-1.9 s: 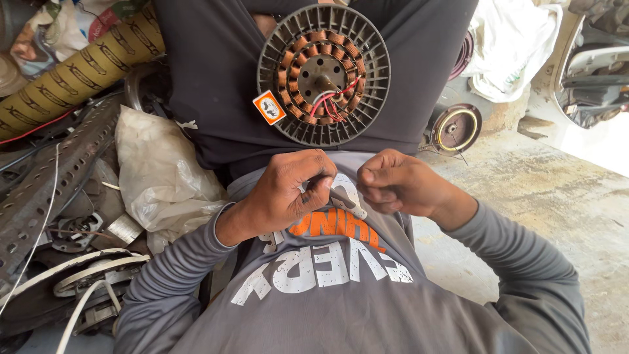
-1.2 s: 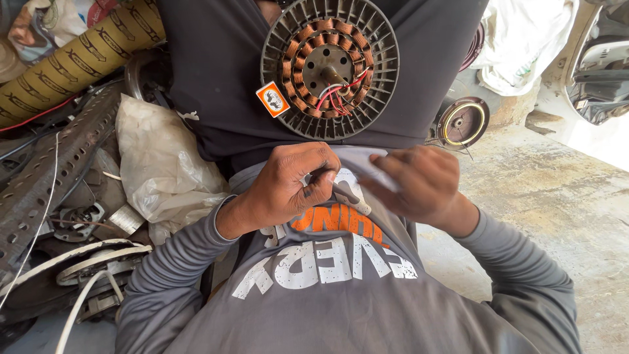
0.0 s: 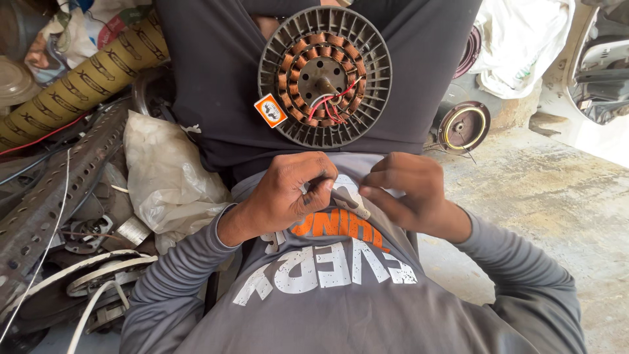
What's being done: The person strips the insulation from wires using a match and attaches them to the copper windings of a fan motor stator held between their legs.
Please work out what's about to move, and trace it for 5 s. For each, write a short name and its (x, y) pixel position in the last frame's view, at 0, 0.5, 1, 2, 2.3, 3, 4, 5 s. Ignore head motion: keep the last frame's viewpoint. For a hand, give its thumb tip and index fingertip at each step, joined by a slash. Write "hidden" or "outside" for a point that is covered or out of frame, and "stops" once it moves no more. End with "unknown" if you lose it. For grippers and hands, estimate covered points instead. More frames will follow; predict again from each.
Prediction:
thin piece of wire: (349, 181) (348, 171) (347, 177) (347, 169) (342, 159) (354, 159) (359, 182) (356, 183)
left hand: (334, 183)/(329, 182) (332, 180)/(327, 178) (337, 187)/(340, 166) (336, 162)/(343, 161) (333, 156)/(338, 156) (350, 168)/(351, 170) (350, 189)/(345, 186) (350, 188)/(344, 183)
right hand: (361, 188)/(368, 183) (360, 180)/(370, 169) (351, 178)/(357, 175) (344, 173)/(353, 172) (356, 169)/(365, 170) (358, 162)/(366, 146) (366, 185)/(371, 181) (364, 187)/(370, 183)

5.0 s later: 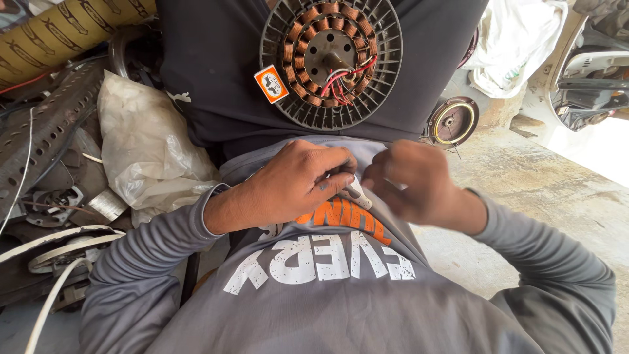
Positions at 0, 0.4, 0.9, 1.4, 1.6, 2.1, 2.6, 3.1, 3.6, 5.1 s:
thin piece of wire: (359, 175) (360, 172) (364, 163) (373, 145) (366, 141) (352, 132) (356, 137) hidden hidden hidden
left hand: (354, 179)/(347, 174) (355, 178)/(346, 173) (357, 173)/(353, 166) (361, 154)/(358, 151) (361, 149)/(359, 149) (342, 138)/(338, 130) (353, 128)/(351, 123) (334, 118)/(339, 115) (333, 105)/(334, 98) (328, 77)/(321, 73)
right hand: (366, 180)/(373, 176) (366, 178)/(380, 165) (365, 168)/(375, 153) (415, 129)/(412, 131) (383, 141)/(379, 130) (381, 125)/(380, 121) (357, 143)/(358, 137) (371, 143)/(375, 137) (369, 123)/(376, 123) (377, 92)/(381, 87)

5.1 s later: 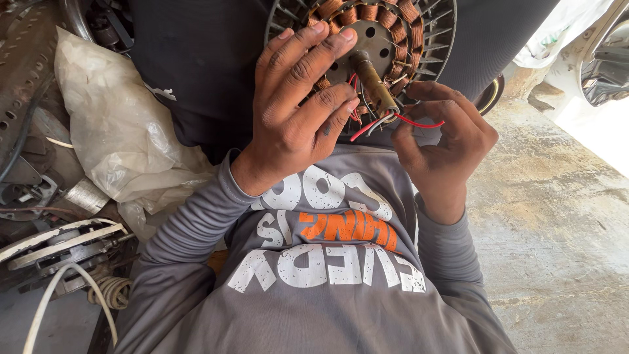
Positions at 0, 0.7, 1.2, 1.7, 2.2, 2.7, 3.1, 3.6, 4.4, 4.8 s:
fan motor stator with copper windings: (362, 53) (360, 54) (360, 54) (363, 52) (356, 52) (371, 39) (375, 37) (377, 37) (365, 42) (367, 44)
left hand: (353, 99)/(345, 91) (352, 98)/(347, 89) (350, 99)/(351, 92) (355, 97)/(355, 92) (364, 97)/(365, 85) (358, 81)/(375, 51) (376, 54)/(432, 27) (380, 62)/(412, 40) (380, 72)/(404, 52) (388, 79)/(408, 51)
right hand: (407, 118)/(412, 114) (404, 116)/(410, 118) (398, 112)/(411, 109) (400, 102)/(414, 101) (387, 102)/(398, 94) (389, 101)/(410, 98) (393, 105)/(411, 100) (391, 107)/(413, 108) (384, 111)/(409, 110) (379, 113)/(408, 109)

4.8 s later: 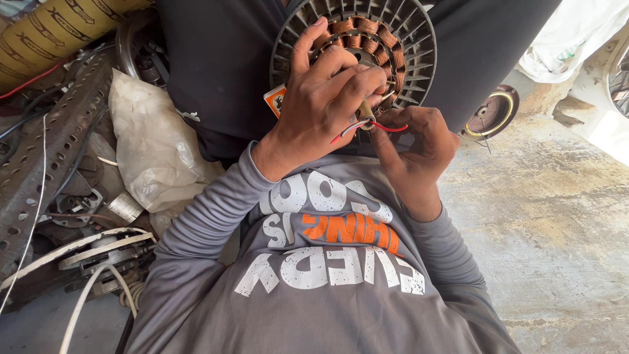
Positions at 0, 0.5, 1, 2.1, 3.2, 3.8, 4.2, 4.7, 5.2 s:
fan motor stator with copper windings: (354, 68) (353, 69) (355, 81) (361, 79) (348, 77) (353, 78) stops
left hand: (378, 95)/(387, 70) (367, 110)/(367, 92) (368, 117)/(384, 107) (346, 139)/(336, 132) (341, 132)/(340, 130) (349, 116)/(349, 111) (359, 112)/(351, 109) (346, 134)/(342, 126) (346, 129)/(338, 129)
right hand: (375, 125)/(399, 119) (387, 117)/(398, 105) (370, 132)/(382, 111) (405, 114)/(420, 107) (360, 120)/(368, 109) (357, 132)/(368, 127) (348, 133)/(352, 127) (360, 134)/(364, 125) (354, 117)/(365, 105)

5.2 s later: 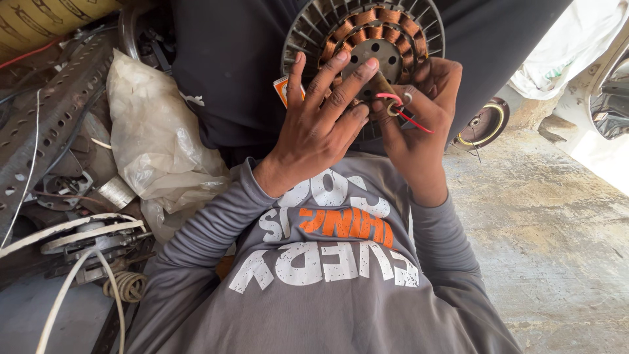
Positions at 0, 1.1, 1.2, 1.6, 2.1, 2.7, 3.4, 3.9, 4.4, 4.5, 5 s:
left hand: (362, 114)/(353, 114) (364, 118)/(356, 112) (364, 117)/(356, 112) (363, 117)/(356, 112) (360, 111)/(352, 109) (359, 103)/(363, 92) (366, 94)/(372, 82) (357, 109)/(351, 95) (359, 111)/(347, 111) (356, 109)/(346, 112) (353, 101)/(349, 104)
right hand: (373, 101)/(385, 89) (372, 103)/(386, 88) (372, 104)/(386, 89) (372, 104)/(387, 92) (380, 100)/(384, 90) (376, 112)/(387, 99) (372, 118)/(378, 104) (383, 118)/(394, 105) (368, 99)/(370, 76) (368, 96)/(371, 78) (380, 104)/(381, 89)

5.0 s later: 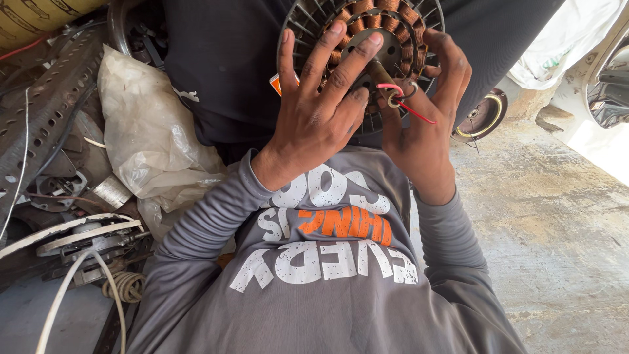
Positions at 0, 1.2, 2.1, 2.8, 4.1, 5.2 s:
fan motor stator with copper windings: (374, 51) (371, 53) (374, 60) (373, 60) (382, 65) (367, 65)
left hand: (356, 94)/(352, 98) (364, 107)/(356, 105) (366, 99)/(364, 95) (365, 107)/(369, 103) (378, 109)/(383, 69) (385, 109)/(397, 90)
right hand: (384, 98)/(384, 82) (369, 95)/(373, 80) (379, 112)/(386, 98) (423, 122)/(425, 116) (380, 124)/(394, 101) (414, 102)/(409, 82)

